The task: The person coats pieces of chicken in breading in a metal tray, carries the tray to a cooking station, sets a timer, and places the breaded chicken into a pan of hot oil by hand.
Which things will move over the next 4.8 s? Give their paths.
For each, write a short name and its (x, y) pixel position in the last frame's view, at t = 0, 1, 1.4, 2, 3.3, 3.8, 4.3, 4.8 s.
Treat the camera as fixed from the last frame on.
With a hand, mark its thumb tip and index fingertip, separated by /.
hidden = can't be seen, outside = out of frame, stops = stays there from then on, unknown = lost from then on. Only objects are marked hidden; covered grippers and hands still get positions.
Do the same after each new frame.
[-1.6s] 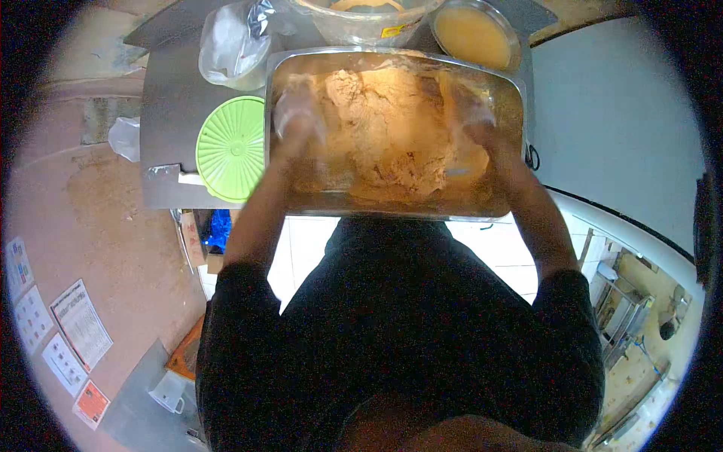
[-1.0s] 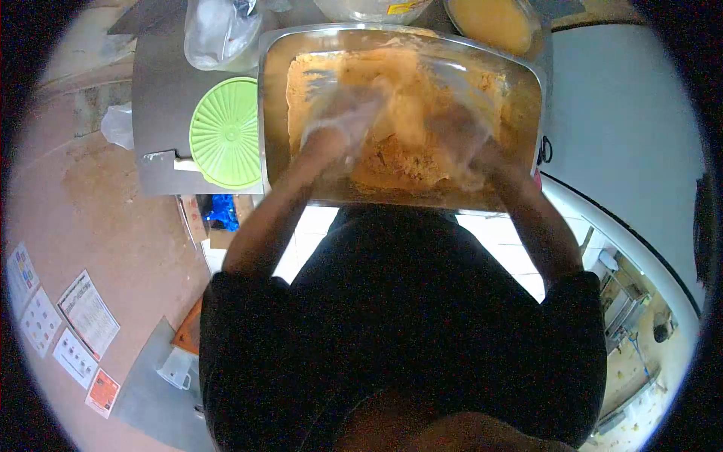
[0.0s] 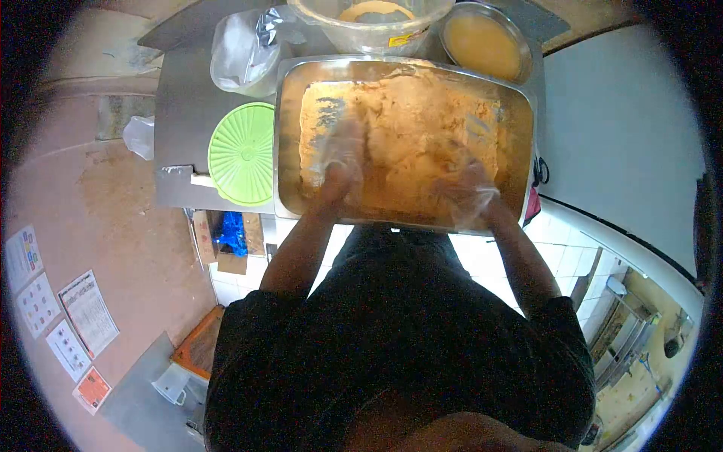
pile of breaded chicken pieces: (407, 136) (398, 148) (416, 142) (406, 140) (433, 141) (415, 143) (415, 143) (421, 134)
left hand: (332, 133)/(359, 128) (324, 109)/(323, 108) (391, 137)/(404, 125) (355, 103)/(356, 98) (415, 172)/(417, 149) (486, 174)/(478, 163) (360, 97)/(350, 83) (404, 158)/(406, 145)
right hand: (440, 171)/(440, 143) (466, 130)/(469, 119) (439, 134)/(434, 128) (460, 103)/(448, 100) (471, 146)/(465, 140) (519, 141)/(499, 124) (415, 219)/(414, 199) (438, 151)/(425, 150)

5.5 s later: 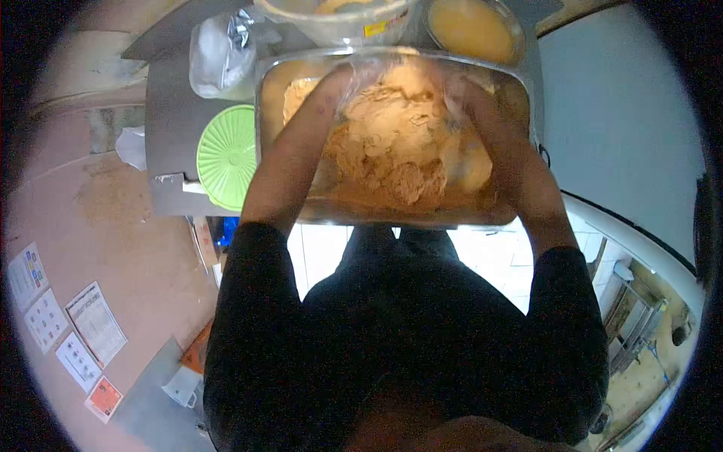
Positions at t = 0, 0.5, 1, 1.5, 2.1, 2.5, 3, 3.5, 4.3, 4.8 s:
pile of breaded chicken pieces: (395, 133) (391, 154) (404, 144) (396, 124) (389, 119) (387, 127) (390, 131) (390, 136) (381, 124) (366, 136)
left hand: (399, 70)/(387, 69) (341, 162)/(344, 149) (367, 167)/(380, 152) (359, 114)/(368, 116) (327, 87)/(330, 75) (342, 111)/(358, 84) (371, 99)/(374, 86) (340, 145)/(351, 135) (319, 86)/(322, 77) (303, 115)/(304, 97)
right hand: (437, 72)/(419, 73) (453, 180)/(446, 172) (436, 171)/(432, 150) (445, 122)/(427, 117) (456, 109)/(453, 95) (452, 122)/(439, 108) (410, 80)/(406, 85) (465, 162)/(465, 153) (447, 82)/(436, 75) (400, 125)/(385, 101)

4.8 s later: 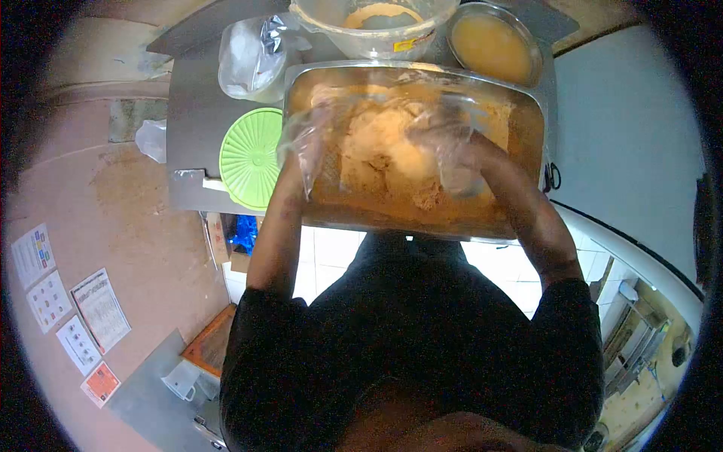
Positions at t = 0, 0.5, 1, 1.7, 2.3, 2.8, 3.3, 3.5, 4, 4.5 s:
pile of breaded chicken pieces: (392, 147) (406, 145) (416, 147) (400, 139) (422, 142) (406, 128) (392, 144) (400, 133) (404, 154) (413, 147)
left hand: (332, 123)/(332, 105) (394, 154)/(401, 150) (330, 105)/(347, 103) (348, 108)/(332, 96) (407, 164)/(407, 157) (375, 93)/(375, 80) (315, 89)/(327, 102) (369, 92)/(378, 94) (353, 144)/(359, 132) (382, 125)/(395, 126)
right hand: (423, 138)/(410, 115) (441, 159)/(437, 152) (485, 118)/(477, 108) (465, 141)/(458, 114) (466, 158)/(452, 152) (448, 106)/(433, 86) (465, 138)/(451, 114) (450, 115)/(440, 104) (465, 169)/(459, 151) (452, 145)/(450, 130)

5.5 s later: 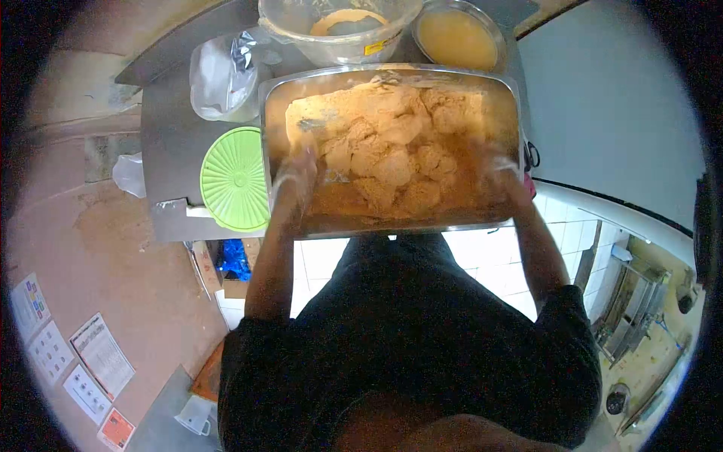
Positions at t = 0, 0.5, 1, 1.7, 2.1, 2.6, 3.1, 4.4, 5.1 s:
rectangular metal tray: (391, 149) (391, 149) (391, 149) (391, 149) (399, 152) (328, 336) (331, 439) outside outside
pile of breaded chicken pieces: (392, 156) (403, 144) (394, 134) outside stops
left hand: (315, 155)/(310, 144) (348, 159)/(362, 143) (378, 85)/(382, 87) (425, 140)/(442, 127) (301, 208)/(289, 202) (321, 393)/(316, 388) outside outside outside
right hand: (475, 155)/(471, 137) (467, 148)/(465, 126) (416, 94)/(414, 93) (446, 151)/(451, 122) (506, 171)/(504, 156) (297, 335)/(287, 326) (293, 425)/(287, 423) outside outside

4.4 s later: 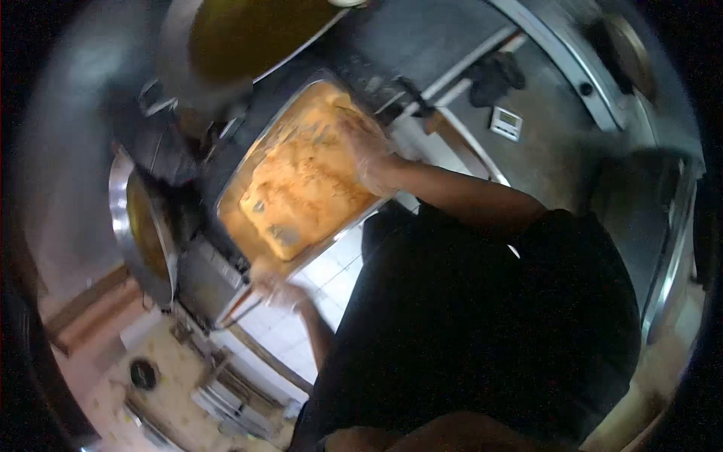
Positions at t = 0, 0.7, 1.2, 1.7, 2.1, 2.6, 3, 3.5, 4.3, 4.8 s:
white digital timer: (506, 124) (506, 124) (506, 123) (504, 120) (500, 110) (509, 81) (503, 68) (518, 70) (517, 76) (519, 128)
left hand: (273, 270)/(258, 268) (337, 148)/(333, 144) (329, 155)/(319, 149) (321, 157)/(309, 154) (325, 163)/(313, 155) (328, 160)/(321, 163) (331, 157)/(328, 158) (328, 160)/(325, 162) (333, 154)/(323, 155) (331, 161)/(324, 163)
right hand: (337, 127)/(340, 113) (339, 153)/(335, 155) (517, 131)/(522, 137) (513, 126)/(517, 135) (510, 114)/(507, 111) (514, 91)/(515, 77) (507, 92)/(513, 54) (509, 80)/(521, 51) (508, 83)/(514, 68) (518, 128)/(526, 122)

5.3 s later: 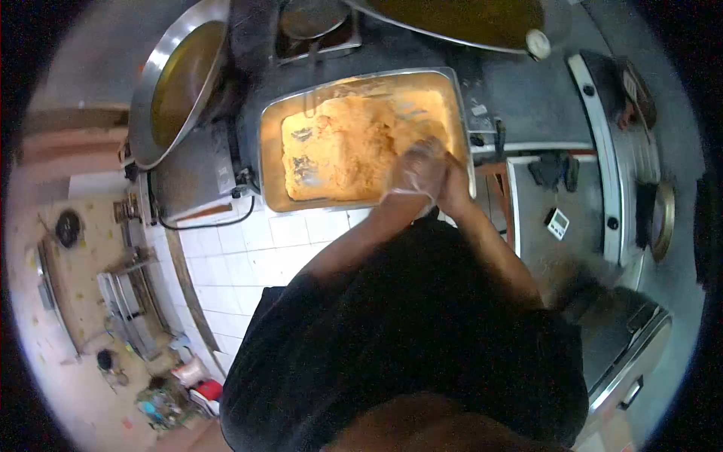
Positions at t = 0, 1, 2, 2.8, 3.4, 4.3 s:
pile of breaded chicken pieces: (359, 141) (359, 141) (359, 141) (359, 141) (371, 144) (378, 135)
left hand: (438, 159)/(436, 148) (364, 195)/(363, 197) (291, 180)/(292, 182) (300, 182)/(299, 179) (330, 161)/(339, 153) (305, 117)/(321, 114)
right hand: (440, 155)/(430, 150) (415, 119)/(406, 114) (493, 144)/(485, 143) (469, 140)/(459, 136) (397, 150)/(395, 155) (401, 103)/(404, 102)

